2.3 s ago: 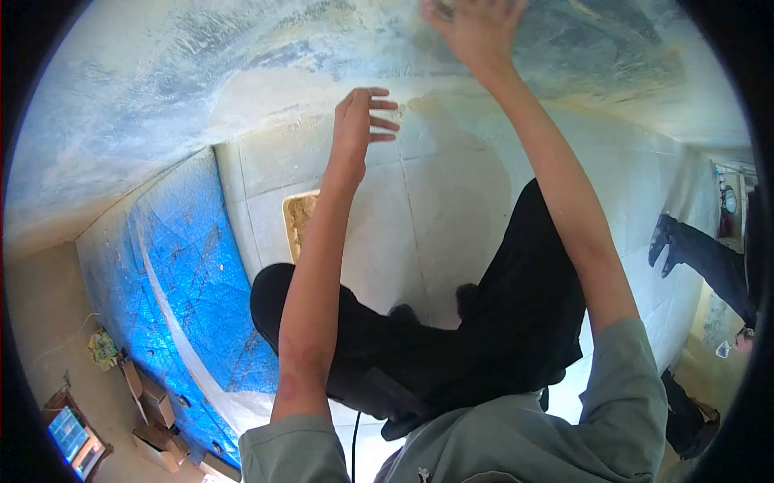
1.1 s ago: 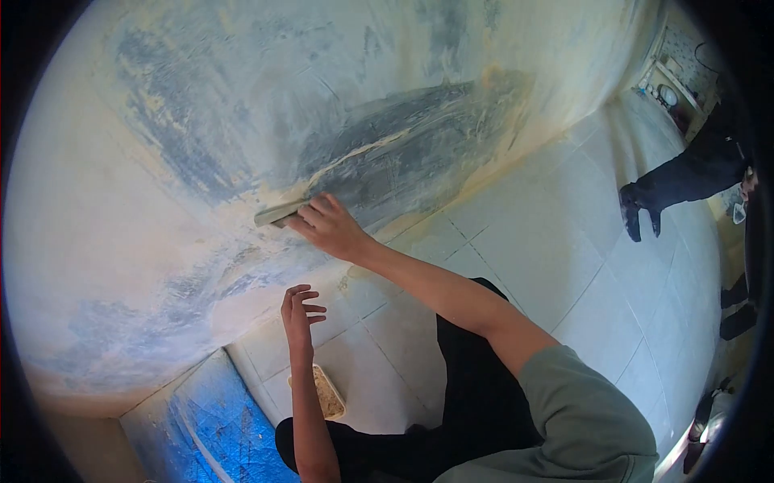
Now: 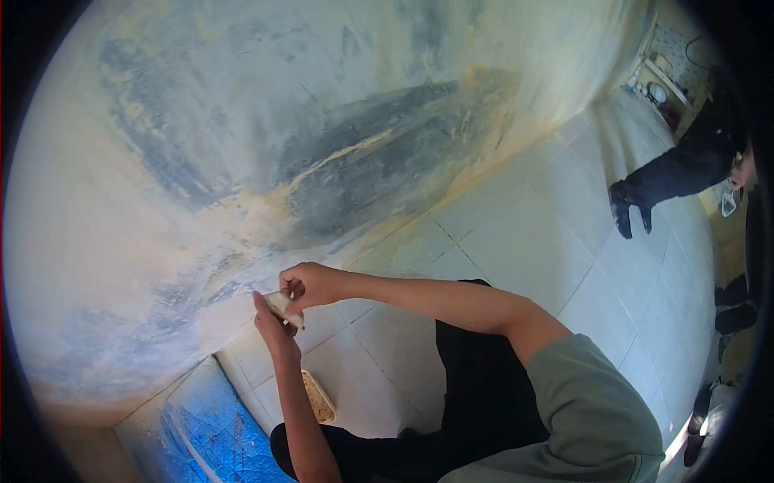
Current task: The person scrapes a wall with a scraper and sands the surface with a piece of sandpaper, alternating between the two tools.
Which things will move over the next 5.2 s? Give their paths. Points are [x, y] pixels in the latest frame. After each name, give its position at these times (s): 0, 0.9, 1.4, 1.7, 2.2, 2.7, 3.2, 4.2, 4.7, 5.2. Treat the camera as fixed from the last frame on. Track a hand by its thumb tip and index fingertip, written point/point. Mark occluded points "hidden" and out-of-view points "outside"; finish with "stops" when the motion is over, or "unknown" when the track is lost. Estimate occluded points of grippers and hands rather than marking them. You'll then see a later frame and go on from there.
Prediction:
folded piece of sandpaper: [283, 308] [142, 109] hidden hidden [126, 82] [175, 186] [136, 159] [112, 103] [147, 149] [165, 162]
left hand: [260, 291]/[281, 299] [259, 298]/[274, 289] [262, 298]/[278, 286] [252, 306]/[266, 295] [254, 308]/[269, 296] [258, 305]/[273, 294] [258, 303]/[272, 293] [261, 302]/[276, 293] stops
right hand: [287, 311]/[289, 298] [179, 133]/[133, 91] [149, 43]/outside [124, 78]/[81, 56] [177, 116]/[123, 93] [204, 196]/[164, 168] [180, 182]/[132, 179] [155, 105]/[106, 128] [175, 140]/[148, 152] [197, 180]/[170, 174]

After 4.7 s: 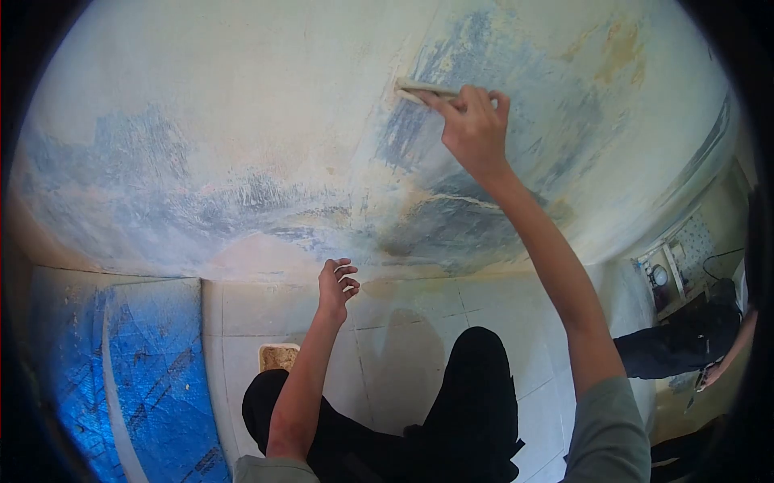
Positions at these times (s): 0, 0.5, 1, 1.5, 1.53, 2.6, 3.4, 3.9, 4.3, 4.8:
folded piece of sandpaper: [423, 92] [418, 111] [423, 95] [459, 54] [457, 57] [473, 25] [429, 80] [381, 270] [384, 264] [396, 254]
left hand: [335, 260]/[348, 262] [341, 262]/[355, 263] [338, 256]/[351, 254] [342, 254]/[352, 253] [341, 253]/[352, 252] [344, 257]/[353, 256] [353, 259]/[363, 256] [367, 251]/[375, 250] [377, 266]/[376, 263] [380, 252]/[381, 259]
right hand: [448, 111]/[427, 96] [425, 144]/[416, 122] [403, 125]/[412, 119] [447, 84]/[448, 79] [443, 90]/[444, 84] [462, 51]/[460, 41] [463, 86]/[424, 80] [394, 278]/[388, 268] [401, 266]/[391, 259] [403, 255]/[415, 243]

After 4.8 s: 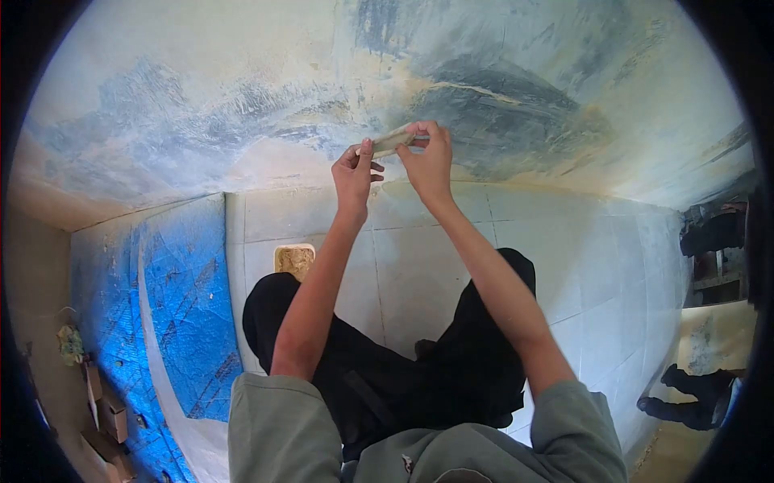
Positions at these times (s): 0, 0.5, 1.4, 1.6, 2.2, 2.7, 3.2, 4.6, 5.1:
folded piece of sandpaper: [389, 142] [407, 145] [415, 98] [419, 75] [435, 82] [409, 107] [418, 99] [416, 87] [408, 85]
left hand: [371, 140]/[377, 149] [411, 152]/[405, 156] [404, 168]/[379, 151] [405, 176]/[380, 153] [405, 186]/[388, 165] [395, 197]/[382, 179] [384, 202]/[371, 183] [389, 208]/[377, 202] [388, 213]/[377, 209]
right hand: [398, 143]/[411, 131] [420, 139]/[425, 137] [404, 116]/[411, 104] [421, 99]/[426, 84] [405, 117]/[411, 86] [407, 133]/[402, 104] [408, 109]/[417, 87] [430, 103]/[421, 89] [420, 102]/[409, 86]

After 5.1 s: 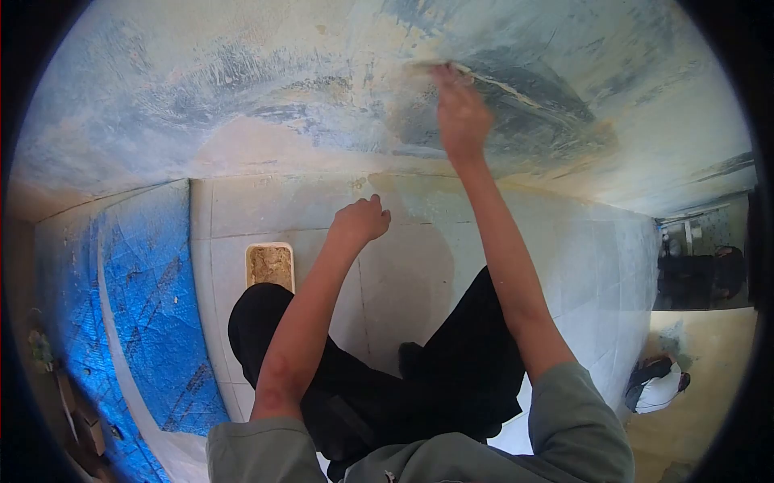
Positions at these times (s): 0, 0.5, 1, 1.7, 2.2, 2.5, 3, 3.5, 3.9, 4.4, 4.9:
folded piece of sandpaper: [433, 69] [461, 57] [460, 49] [581, 9] hidden hidden hidden hidden hidden hidden hidden
left hand: [384, 215]/[369, 207] [389, 217]/[372, 210] [385, 216]/[369, 208] [386, 187]/[393, 168] outside outside outside outside [417, 166]/[426, 122] [396, 245]/[391, 232] [383, 247]/[376, 236]
right hand: [443, 91]/[434, 70] [432, 93]/[452, 60] [416, 79]/[447, 44] [547, 28]/[580, 7] unknown

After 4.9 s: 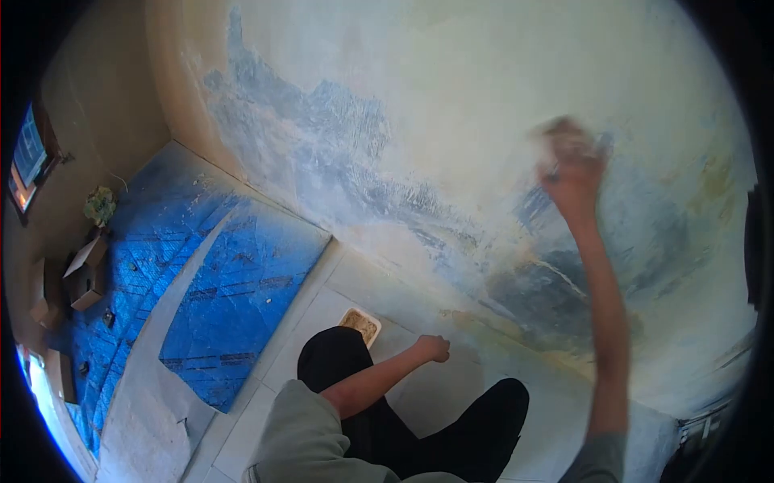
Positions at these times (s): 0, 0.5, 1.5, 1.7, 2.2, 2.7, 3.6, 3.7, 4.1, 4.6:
folded piece of sandpaper: [560, 132] [659, 152] [582, 239] [568, 257] [502, 270] [459, 291] [476, 305] [474, 301] [484, 311] [480, 329]
left hand: [445, 355]/[442, 348] [447, 352]/[442, 343] [453, 343]/[453, 333] [462, 329]/[465, 316] [471, 294]/[475, 285] [460, 287]/[459, 286] [470, 295]/[467, 289] [468, 300]/[465, 294] [439, 364]/[431, 360] [448, 364]/[440, 359]
right hand: [572, 155]/[588, 137] [639, 173]/[651, 151] [565, 249]/[588, 241] [552, 273]/[568, 264] [505, 278]/[496, 277] [467, 294]/[466, 291] [475, 289]/[473, 292] [471, 295]/[471, 298] [483, 320]/[486, 314] [484, 337]/[484, 333]

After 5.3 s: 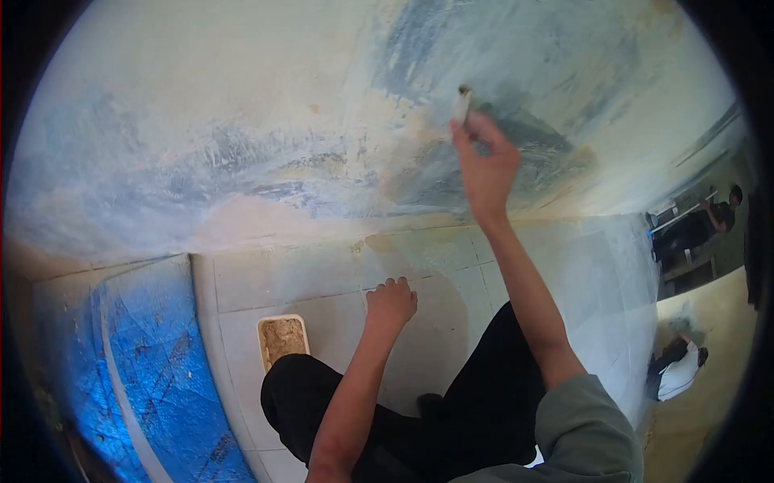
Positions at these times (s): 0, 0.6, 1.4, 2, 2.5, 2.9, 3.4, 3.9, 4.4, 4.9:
folded piece of sandpaper: [463, 105] [474, 99] [420, 131] [452, 106] [431, 106] [430, 114] [474, 89] [463, 98] [474, 113] [457, 109]
left hand: [413, 294]/[397, 288] [408, 299]/[392, 292] [406, 311]/[391, 306] [412, 308]/[396, 302] [394, 315]/[379, 311] [403, 319]/[389, 313] [411, 317]/[396, 307] [399, 314]/[386, 300] [452, 190]/[474, 161] [429, 144]/[466, 116]
right hand: [448, 133]/[453, 118] [482, 121]/[478, 99] [415, 164]/[428, 130] [429, 145]/[442, 109] [418, 143]/[425, 104] [417, 160]/[424, 122] [443, 123]/[460, 92] [455, 131]/[459, 102] [468, 155]/[473, 118] [444, 155]/[458, 119]

